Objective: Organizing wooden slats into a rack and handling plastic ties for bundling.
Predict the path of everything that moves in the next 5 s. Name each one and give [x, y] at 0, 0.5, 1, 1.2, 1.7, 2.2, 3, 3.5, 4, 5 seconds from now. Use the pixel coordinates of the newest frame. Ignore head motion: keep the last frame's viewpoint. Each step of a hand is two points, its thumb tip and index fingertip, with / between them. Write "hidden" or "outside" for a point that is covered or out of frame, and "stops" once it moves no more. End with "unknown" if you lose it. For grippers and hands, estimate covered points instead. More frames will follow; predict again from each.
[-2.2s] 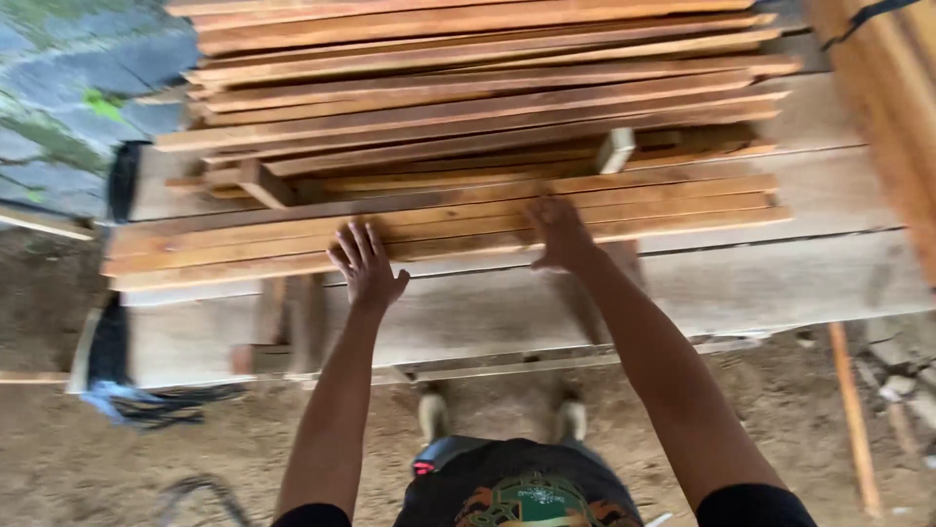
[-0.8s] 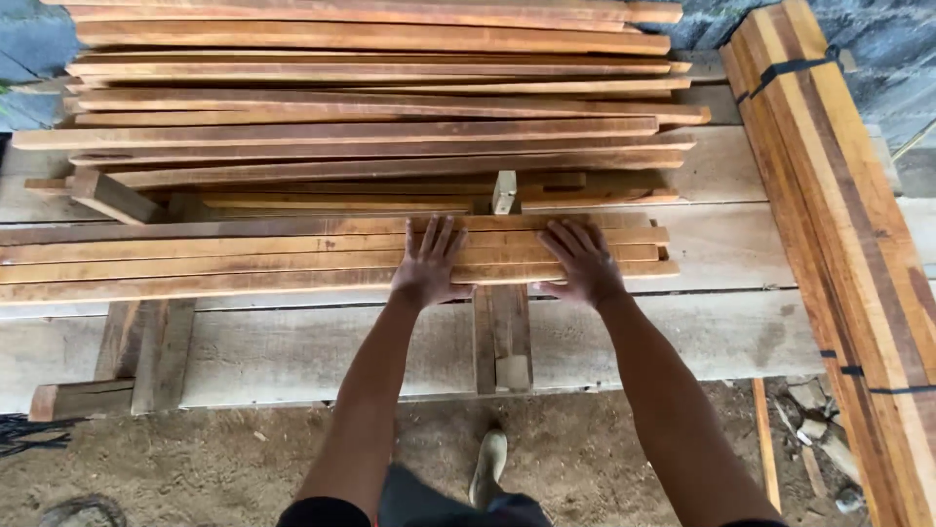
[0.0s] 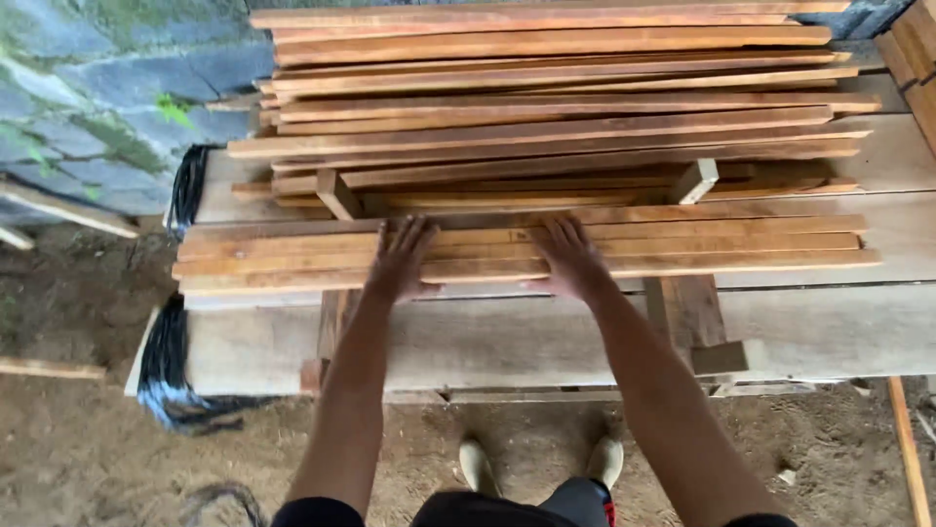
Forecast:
pair of reddish-brown wooden slats: [524, 269] [486, 273] [486, 273] [486, 273] [486, 273] [486, 273] [486, 273] [516, 278] [517, 284] [548, 277]
pair of golden-orange wooden slats: [519, 252] [479, 258] [479, 258] [479, 258] [479, 258] [479, 258] [479, 258] [479, 258] [479, 258] [482, 268]
pair of orange wooden slats with black mark: [519, 236] [479, 244] stops
pair of brown and orange wooden slats: [516, 220] [476, 229] stops
left hand: [434, 290]/[439, 227] [433, 294]/[435, 235] [434, 295]/[434, 234] [434, 294]/[434, 236] [426, 292]/[434, 233] [329, 298]/[318, 257] [337, 295]/[325, 255] [263, 315]/[216, 289] [257, 329]/[230, 290] [255, 317]/[221, 269]
right hand: [524, 282]/[524, 230] [517, 290]/[520, 239] [514, 281]/[517, 236] [515, 284]/[518, 237] [497, 287]/[502, 231] [407, 300]/[408, 238] [399, 290]/[416, 243] [349, 307]/[352, 265] [372, 297]/[367, 271] [340, 282]/[339, 264]

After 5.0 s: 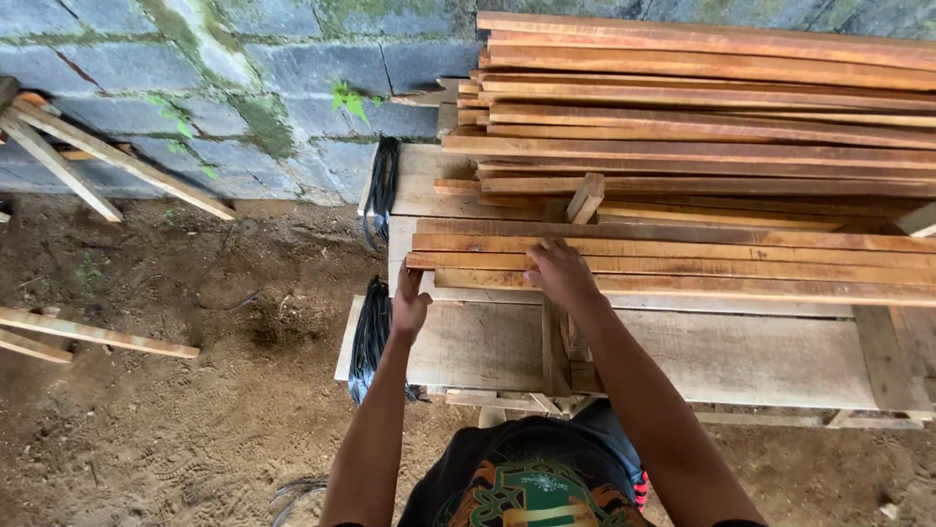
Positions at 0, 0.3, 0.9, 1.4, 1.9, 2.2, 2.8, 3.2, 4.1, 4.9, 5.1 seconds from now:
left hand: [434, 302]/[407, 251] [434, 304]/[410, 251] [438, 297]/[430, 247] [441, 295]/[433, 248] [419, 284]/[397, 244] [432, 286]/[409, 233] [427, 272]/[428, 237] [435, 265]/[437, 237] [421, 242]/[418, 226] [424, 242]/[429, 221] [425, 244]/[429, 222]
right hand: [530, 273]/[529, 255] [534, 268]/[538, 252] [551, 267]/[552, 251] [553, 271]/[555, 250] [534, 255]/[533, 239] [528, 252]/[527, 237] [544, 253]/[545, 238] [545, 254]/[540, 236] [536, 247]/[535, 227] [536, 240]/[539, 222] [531, 236]/[533, 218]

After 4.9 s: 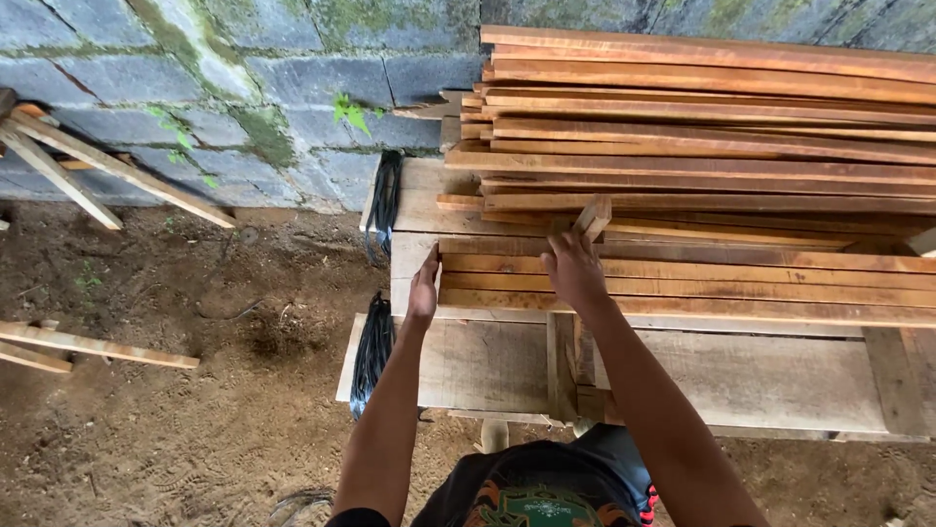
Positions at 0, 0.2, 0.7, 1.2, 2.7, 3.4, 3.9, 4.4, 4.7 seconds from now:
pair of reddish-brown wooden slats: [766, 310] [766, 310] [766, 310] [766, 310] [766, 310] [766, 310] [788, 312] [750, 310] [745, 318]
left hand: [435, 260]/[439, 238] [436, 263]/[440, 240] [446, 256]/[442, 238] [508, 314]/[502, 244] [527, 285]/[501, 249] [672, 321]/[636, 265] [665, 305]/[635, 281] [644, 307]/[640, 289] [639, 315]/[639, 300]
right hand: [547, 257]/[550, 238] [542, 252]/[544, 234] [539, 254]/[540, 241] [557, 313]/[576, 253] [728, 325]/[734, 275] [773, 347]/[798, 279] [870, 304]/[894, 309] [847, 302]/[816, 305] [839, 317]/[816, 311]

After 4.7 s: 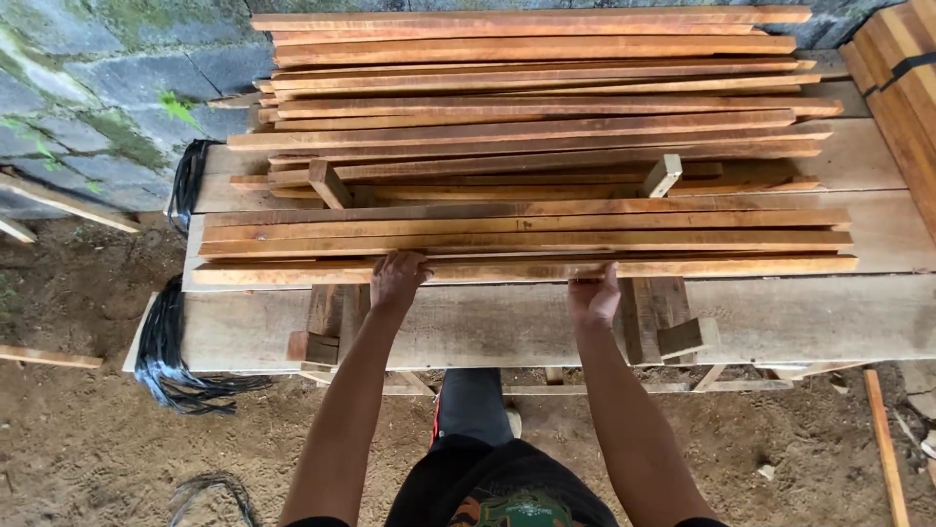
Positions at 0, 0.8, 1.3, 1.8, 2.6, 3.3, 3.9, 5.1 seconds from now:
pair of reddish-brown wooden slats: [521, 271] [512, 277] [511, 280] [509, 289] [514, 319] [513, 330] stops
pair of golden-orange wooden slats: [521, 243] [521, 243] [521, 243] [521, 243] [521, 243] [521, 243] [520, 249] [510, 275]
left hand: [427, 276]/[422, 261] [423, 291]/[427, 268] [425, 296]/[425, 273] [402, 304]/[404, 278] [478, 323]/[481, 314] [412, 303]/[396, 312] [418, 259]/[414, 242] [412, 280]/[411, 275]
right hand: [619, 264]/[605, 261] [587, 281]/[599, 248] [589, 286]/[588, 264] [598, 299]/[597, 276] [524, 321]/[520, 316] [578, 295]/[592, 306] [649, 238]/[622, 246] [583, 285]/[596, 269]

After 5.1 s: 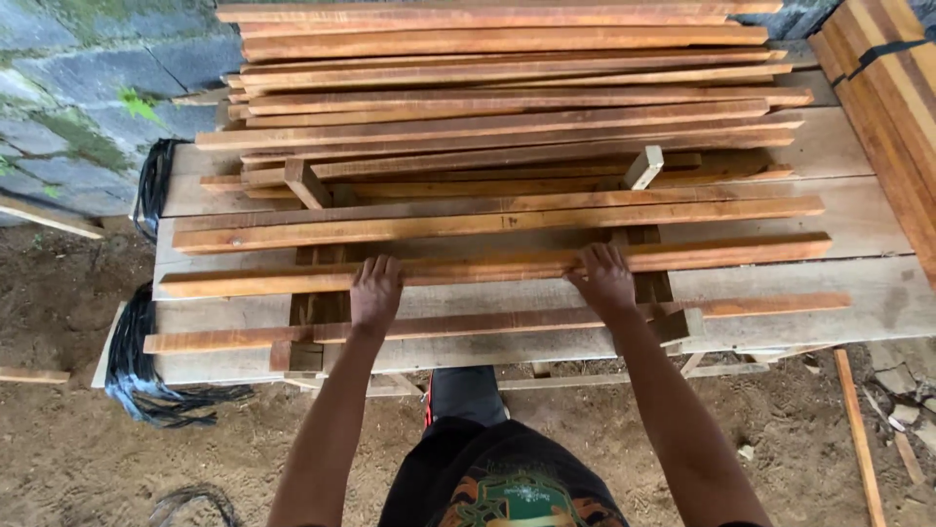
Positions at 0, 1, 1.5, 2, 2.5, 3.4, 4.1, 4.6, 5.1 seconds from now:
pair of golden-orange wooden slats: [494, 268] [499, 304] [506, 296] [498, 305] stops
pair of orange wooden slats with black mark: [497, 222] [497, 222] [497, 222] [497, 222] [495, 222] [496, 234] [493, 254] [495, 277] [496, 287]
left hand: [397, 278]/[395, 272] [405, 303]/[398, 311] [402, 305]/[400, 298] [386, 294]/[374, 308] [399, 231]/[387, 218] [396, 254]/[402, 233] [410, 269]/[400, 263] [399, 275]/[390, 278] [431, 285]/[423, 290]
right hand: [567, 275]/[579, 259] [571, 297]/[586, 303] [587, 287]/[588, 290] [579, 277]/[603, 285] [613, 204]/[592, 219] [600, 211]/[611, 210] [560, 252]/[574, 245] [570, 261]/[584, 260] [525, 280]/[541, 283]

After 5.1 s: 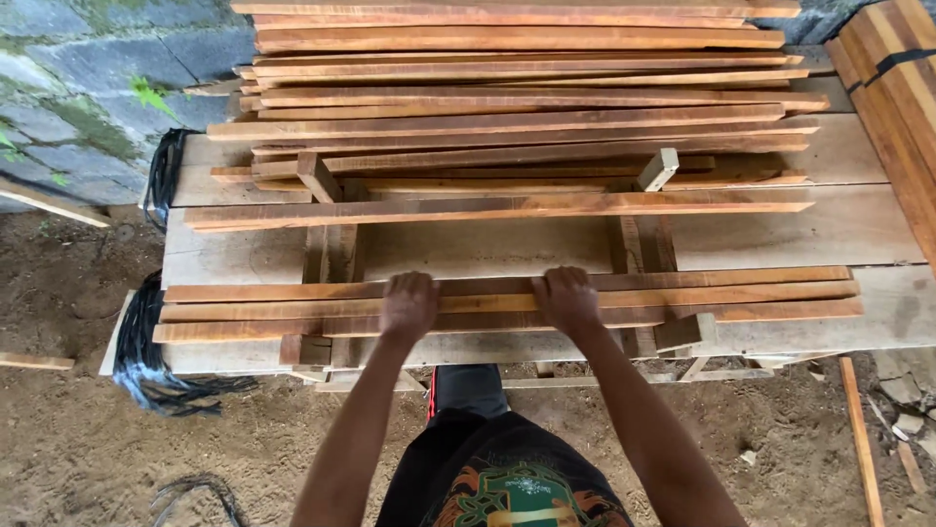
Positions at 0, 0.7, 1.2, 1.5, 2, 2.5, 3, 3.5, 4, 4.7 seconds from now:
pair of brown and orange wooden slats: [497, 208] [497, 208] [493, 215] [511, 209] [500, 217] [495, 217] [499, 238] [505, 276] [508, 275] [500, 271]
left hand: [439, 283]/[430, 288] [379, 279]/[373, 297] [410, 210]/[400, 203] [419, 218]/[420, 212] [411, 235]/[410, 219] [402, 245]/[402, 219] [402, 229]/[393, 235] [402, 270]/[397, 277] [408, 274]/[404, 267] [407, 272]/[401, 269]
right hand: [533, 281]/[549, 284] [571, 260]/[591, 274] [613, 194]/[596, 211] [638, 201]/[618, 217] [611, 194]/[618, 191] [557, 231]/[567, 210] [567, 233]/[580, 239] [575, 266]/[588, 274] stops

